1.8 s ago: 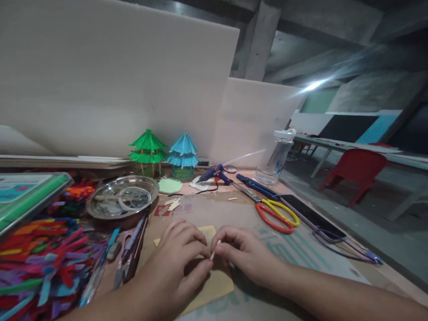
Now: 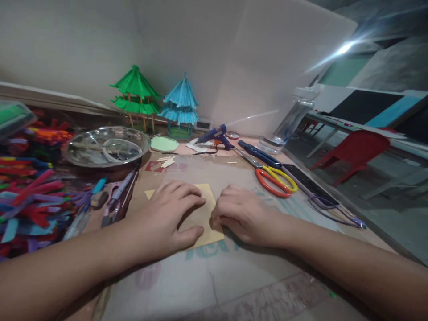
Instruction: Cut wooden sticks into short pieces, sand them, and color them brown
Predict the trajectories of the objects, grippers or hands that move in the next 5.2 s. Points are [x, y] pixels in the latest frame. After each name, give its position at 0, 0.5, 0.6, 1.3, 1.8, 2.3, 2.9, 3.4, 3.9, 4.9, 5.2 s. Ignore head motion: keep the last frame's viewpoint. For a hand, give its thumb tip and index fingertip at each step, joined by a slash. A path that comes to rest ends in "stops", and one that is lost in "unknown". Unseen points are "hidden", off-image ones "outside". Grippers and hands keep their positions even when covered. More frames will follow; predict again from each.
short wooden stick piece: hidden hidden hidden hidden hidden [213, 200] [207, 212] [207, 209] stops
left hand: [196, 226]/[203, 207] [197, 226]/[202, 209] [196, 226]/[203, 207] [196, 226]/[202, 207] [197, 227]/[204, 206] [198, 208]/[204, 215] [204, 217]/[203, 222] [199, 211]/[199, 223] [199, 213]/[201, 224] [195, 209]/[195, 224] [195, 212]/[196, 222]
right hand: [215, 216]/[217, 228] [215, 208]/[215, 221] [215, 216]/[217, 231] [215, 215]/[217, 227] [215, 218]/[217, 235] [215, 191]/[211, 206] [204, 204]/[207, 212] [201, 217]/[201, 211] [201, 208]/[206, 213] stops

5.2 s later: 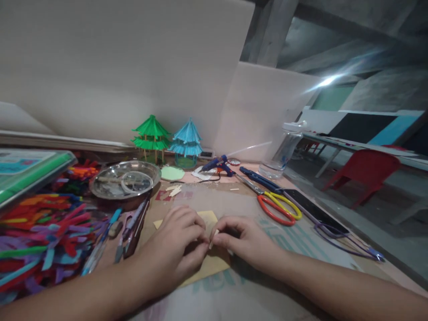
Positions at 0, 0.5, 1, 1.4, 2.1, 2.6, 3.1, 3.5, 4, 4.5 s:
short wooden stick piece: [214, 237] [217, 237] [217, 238] [217, 236] [215, 240] [221, 230] hidden hidden hidden hidden
left hand: [204, 241]/[206, 252] [211, 247]/[209, 249] [209, 242]/[209, 255] [209, 240]/[211, 250] [203, 237]/[204, 250] [202, 250]/[209, 239] [206, 257]/[210, 239] stops
right hand: [210, 239]/[213, 245] [212, 236]/[217, 241] [213, 239]/[216, 242] [216, 236]/[217, 240] [209, 238]/[214, 242] [222, 222]/[222, 230] [222, 247]/[223, 263] [219, 249]/[221, 265] [221, 240]/[221, 256] [220, 244]/[221, 259]

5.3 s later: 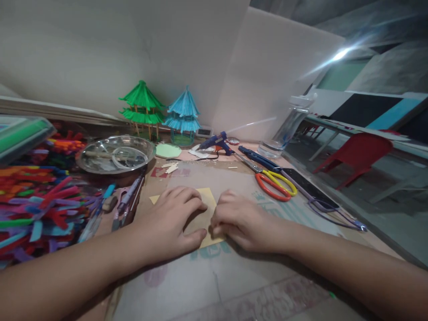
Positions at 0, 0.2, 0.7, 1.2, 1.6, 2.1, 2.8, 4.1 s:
short wooden stick piece: hidden hidden hidden [214, 210] [214, 208] [214, 211] [219, 204] [212, 219]
left hand: [199, 229]/[203, 215] [199, 228]/[203, 214] [199, 229]/[202, 214] [205, 210]/[209, 217] [208, 214]/[208, 222] [209, 214]/[209, 229] [208, 214]/[211, 221] [193, 222]/[198, 216]
right hand: [216, 220]/[216, 231] [216, 217]/[217, 227] [215, 209]/[216, 220] [214, 200]/[214, 211] [208, 208]/[213, 211] [212, 211]/[209, 211] [221, 199]/[215, 206] [213, 221]/[218, 230]

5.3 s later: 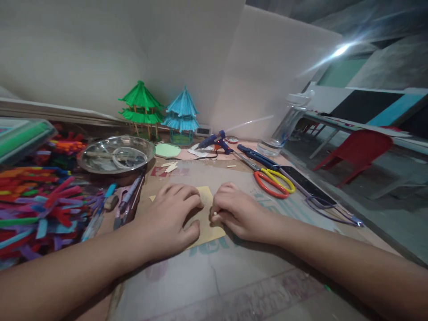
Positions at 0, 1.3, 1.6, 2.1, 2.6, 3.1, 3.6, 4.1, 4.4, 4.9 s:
short wooden stick piece: [215, 214] [213, 205] [207, 209] [214, 199] [169, 175] [173, 173] stops
short wooden stick piece: [231, 166] [231, 166] [231, 166] [231, 166] [231, 166] [231, 166] [218, 167] [207, 203] [207, 198] [208, 203]
left hand: [194, 220]/[200, 215] [208, 212]/[207, 216] [201, 208]/[203, 216] [199, 212]/[198, 217] [193, 213]/[194, 220] [194, 213]/[196, 219] [196, 208]/[199, 217] [203, 206]/[200, 211] [206, 208]/[202, 214] [203, 211]/[201, 219]
right hand: [212, 219]/[217, 228] [211, 202]/[212, 206] [205, 207]/[209, 209] [213, 199]/[213, 202] [172, 174]/[170, 174] [227, 159]/[222, 162] [216, 167]/[212, 169] [204, 200]/[206, 202] [207, 192]/[206, 198] [205, 206]/[205, 208]

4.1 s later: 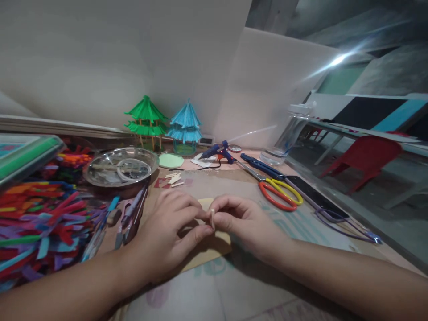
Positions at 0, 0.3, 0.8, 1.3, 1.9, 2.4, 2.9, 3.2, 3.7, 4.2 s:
short wooden stick piece: [213, 219] [213, 214] [214, 218] [217, 214] [216, 222] [216, 215] [208, 204] [203, 195] [191, 177] [183, 172]
scissors with red and yellow handles: [269, 186] [269, 186] [269, 186] [269, 186] [269, 186] [269, 186] [269, 186] [269, 186] [268, 184] [243, 185]
left hand: [209, 222]/[205, 227] [212, 224]/[207, 229] [208, 226]/[206, 235] [209, 227]/[209, 232] [210, 228]/[205, 237] [208, 221]/[210, 218] [209, 236]/[219, 237] [196, 209]/[204, 213] [185, 180]/[198, 183] [179, 177]/[186, 183]
right hand: [210, 217]/[212, 218] [213, 208]/[212, 213] [211, 222]/[211, 224] [217, 216]/[216, 216] [211, 227]/[212, 229] [212, 212]/[213, 219] [206, 222]/[212, 242] [255, 185]/[247, 171] [271, 192]/[263, 181] [215, 208]/[215, 176]

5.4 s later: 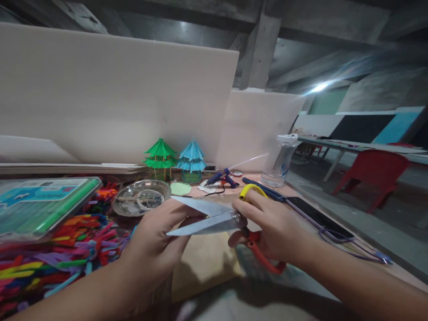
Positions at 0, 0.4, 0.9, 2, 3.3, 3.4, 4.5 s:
short wooden stick piece: hidden [203, 213] hidden [204, 204] [219, 233] hidden hidden
scissors with red and yellow handles: [239, 219] [243, 214] [239, 218] [271, 206] stops
left hand: [187, 220]/[211, 218] [196, 216]/[210, 217] [199, 222]/[219, 212] [206, 210]/[207, 208] [215, 239]/[215, 243] [212, 250]/[213, 237] [213, 259]/[208, 249]
right hand: [227, 232]/[233, 215] [229, 241]/[228, 204] [229, 239]/[231, 207] [264, 212]/[264, 207] [218, 225]/[220, 232] [216, 228]/[220, 233] [220, 245]/[223, 254]

